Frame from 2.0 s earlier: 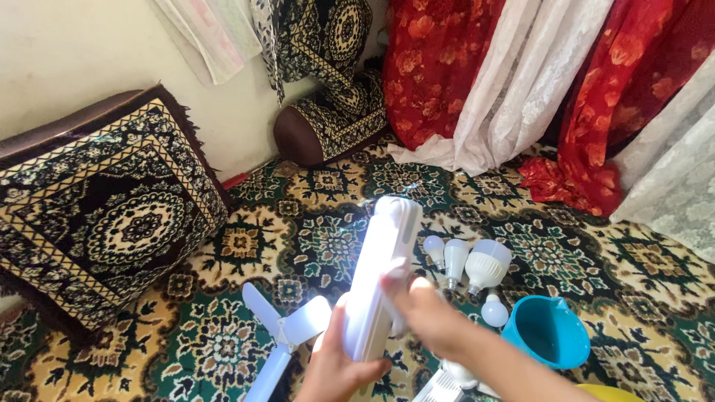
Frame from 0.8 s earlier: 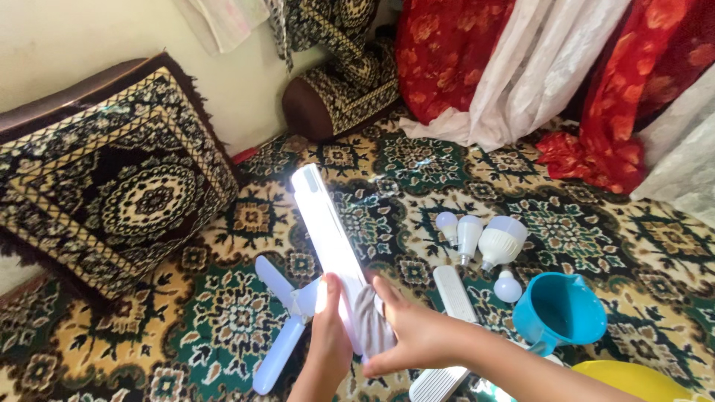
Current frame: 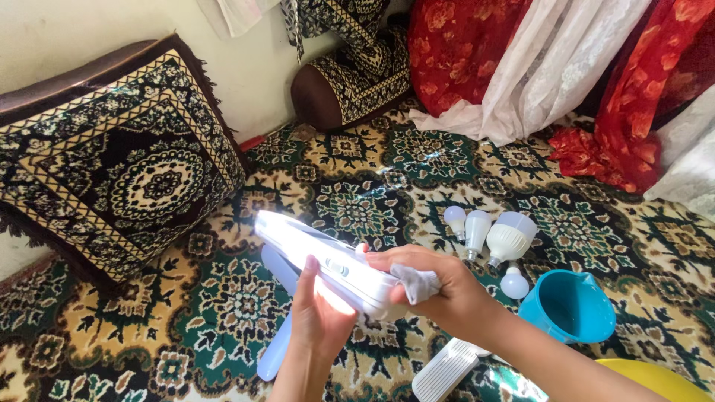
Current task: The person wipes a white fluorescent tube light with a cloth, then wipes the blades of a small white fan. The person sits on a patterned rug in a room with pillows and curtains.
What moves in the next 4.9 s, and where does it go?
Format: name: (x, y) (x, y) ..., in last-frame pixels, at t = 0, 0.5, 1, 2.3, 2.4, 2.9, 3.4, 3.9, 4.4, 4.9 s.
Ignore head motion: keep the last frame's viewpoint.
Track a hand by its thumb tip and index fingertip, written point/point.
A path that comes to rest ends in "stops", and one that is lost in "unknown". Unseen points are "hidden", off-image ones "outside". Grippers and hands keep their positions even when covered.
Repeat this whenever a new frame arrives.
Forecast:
white tube light: (326, 262) (398, 278) (413, 295) (380, 318) (392, 313) (390, 293) (388, 296) (394, 299) (399, 286) (386, 309)
small grey cloth: (414, 283) (439, 274) (444, 251) (376, 260) (403, 234) (428, 260) (409, 244) (405, 244) (420, 254) (401, 311)
left hand: (313, 260)/(342, 250) (349, 276)/(405, 283) (402, 315)/(395, 258) (340, 279)/(383, 279) (362, 285)/(405, 291) (387, 292)/(382, 276) (383, 286)/(381, 269) (419, 305)/(405, 275) (419, 306)/(398, 283) (414, 314)/(403, 295)
right hand: (388, 299)/(370, 262) (408, 319)/(402, 253) (434, 297)/(417, 242) (375, 283)/(398, 220) (397, 238)/(403, 225) (421, 228)/(406, 230) (415, 241)/(389, 221) (406, 247)/(397, 229) (423, 251)/(403, 239) (403, 289)/(390, 282)

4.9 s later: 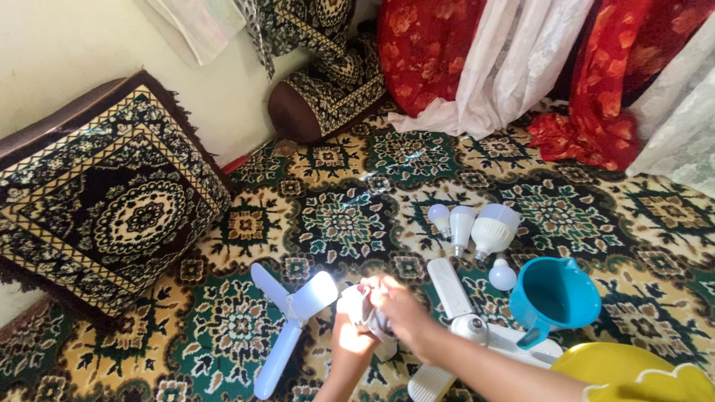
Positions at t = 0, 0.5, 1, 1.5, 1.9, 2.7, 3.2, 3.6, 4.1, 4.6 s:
white tube light: (366, 315) (356, 332) (355, 327) (354, 327) (355, 329) (354, 340) (354, 336) (361, 361) (366, 351) (365, 348)
small grey cloth: (374, 316) (375, 327) (372, 327) (378, 326) (375, 329) (358, 345) (359, 334) (383, 341) (340, 351) (322, 353)
left hand: (392, 317)/(382, 299) (331, 320)/(332, 294) (346, 334)/(357, 314) (353, 332)/(364, 311) (352, 339)/(360, 315) (336, 335)/(355, 314) (337, 335)/(359, 322) (329, 344)/(348, 344) (301, 331)/(322, 349) (305, 330)/(319, 346)
right hand: (374, 294)/(362, 289) (382, 306)/(372, 294) (375, 319)/(369, 303) (375, 319)/(366, 312) (382, 317)/(367, 307) (371, 336)/(363, 312) (361, 343)/(364, 312) (375, 348)/(384, 330) (343, 351)/(351, 341) (327, 344)/(336, 328)

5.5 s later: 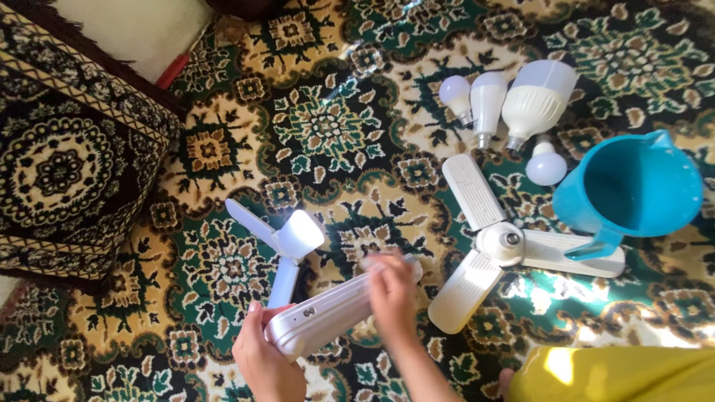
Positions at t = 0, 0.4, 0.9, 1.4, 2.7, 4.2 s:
white tube light: (344, 306) (342, 289) (338, 309) (343, 309) (349, 309) (348, 296)
small grey cloth: (373, 264) (372, 266) (371, 269) (428, 267) (324, 344) (371, 283)
left hand: (250, 309)/(286, 311) (277, 306)/(259, 300) (260, 323)/(249, 318) (239, 315)/(274, 309) (279, 317)/(294, 309) (274, 313)/(288, 302)
right hand: (372, 272)/(365, 270) (327, 291)/(329, 273) (374, 277)/(364, 265) (434, 278)/(431, 266) (339, 344)/(325, 336) (360, 285)/(370, 273)

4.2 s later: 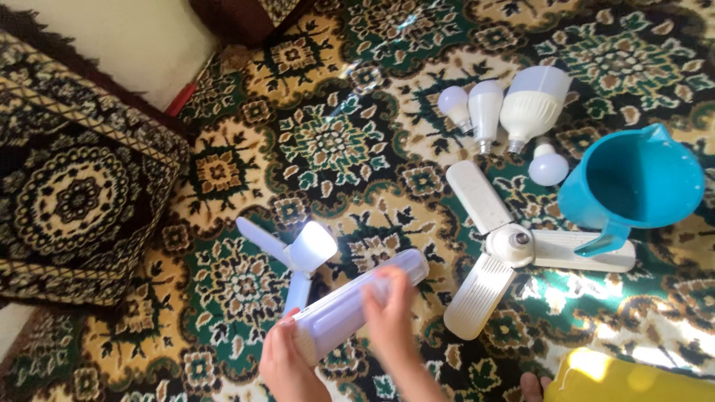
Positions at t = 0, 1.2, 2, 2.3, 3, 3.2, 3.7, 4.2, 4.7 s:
small grey cloth: (378, 288) (403, 280) (393, 285) (360, 316) (367, 313) (388, 290) (366, 310) (410, 275) (412, 271)
left hand: (282, 321)/(296, 310) (294, 325)/(297, 321) (296, 323)/(304, 307) (297, 320)/(304, 307) (298, 320)/(305, 308) (294, 322)/(304, 308) (291, 321)/(298, 308) (285, 325)/(298, 311) (286, 328)/(297, 312)
right hand: (367, 291)/(377, 279) (382, 284)/(384, 285) (392, 287)/(392, 289) (338, 328)/(340, 330) (345, 324)/(349, 327) (365, 296)/(368, 299) (347, 324)/(349, 324) (408, 275)/(410, 281) (391, 278)/(393, 286)

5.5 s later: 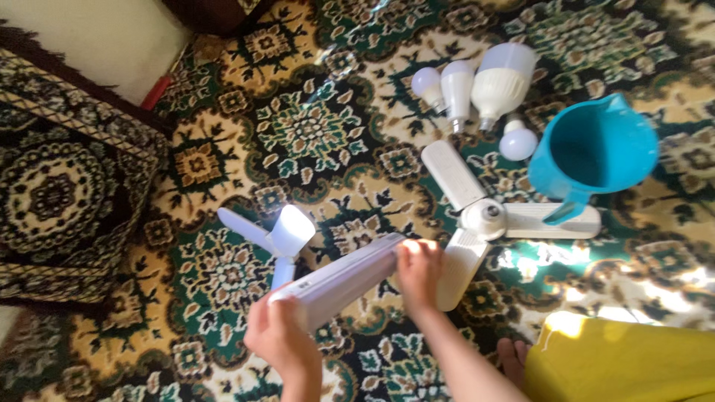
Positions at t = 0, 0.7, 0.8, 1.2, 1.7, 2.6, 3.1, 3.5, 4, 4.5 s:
small grey cloth: (399, 248) (394, 255) (389, 251) (400, 258) (412, 265) (402, 249) (415, 276) (426, 261) (404, 242) (367, 258)
left hand: (281, 300)/(286, 288) (272, 313)/(282, 301) (261, 310)/(273, 303) (266, 318)/(275, 317) (252, 306)/(267, 299) (253, 307)/(270, 299) (248, 295)/(261, 295) (257, 289)/(255, 279) (258, 288)/(271, 296) (279, 296)/(284, 298)
right hand: (401, 247)/(399, 256) (388, 255)/(390, 258) (385, 252)/(388, 256) (320, 295)/(324, 296) (424, 248)/(421, 253) (394, 252)/(400, 256) (430, 258)/(418, 256) (433, 261)/(432, 244) (393, 246)/(402, 228) (356, 256)/(361, 256)

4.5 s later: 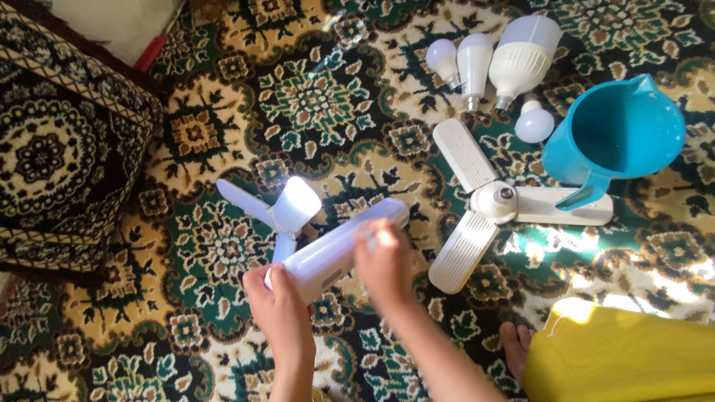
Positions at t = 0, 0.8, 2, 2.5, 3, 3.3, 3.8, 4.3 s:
white tube light: (338, 249) (339, 246) (341, 246) (346, 250) (340, 252) (342, 245) (338, 257) (363, 276)
small grey cloth: (369, 236) hidden (411, 202) (358, 268) (414, 239) (299, 272) (404, 203) hidden
left hand: (276, 275)/(281, 276) (278, 266)/(283, 269) (278, 265)/(285, 268) (273, 274)/(283, 273) (260, 278)/(274, 270) (265, 274)/(278, 277) (270, 279)/(275, 273) (237, 352)/(229, 289)
right hand: (357, 233)/(362, 234) (353, 234)/(359, 232) (406, 201)/(411, 190) (345, 253)/(354, 252) (409, 232)/(418, 227) (305, 303)/(297, 287) (413, 214)/(410, 194) (523, 177)/(461, 161)

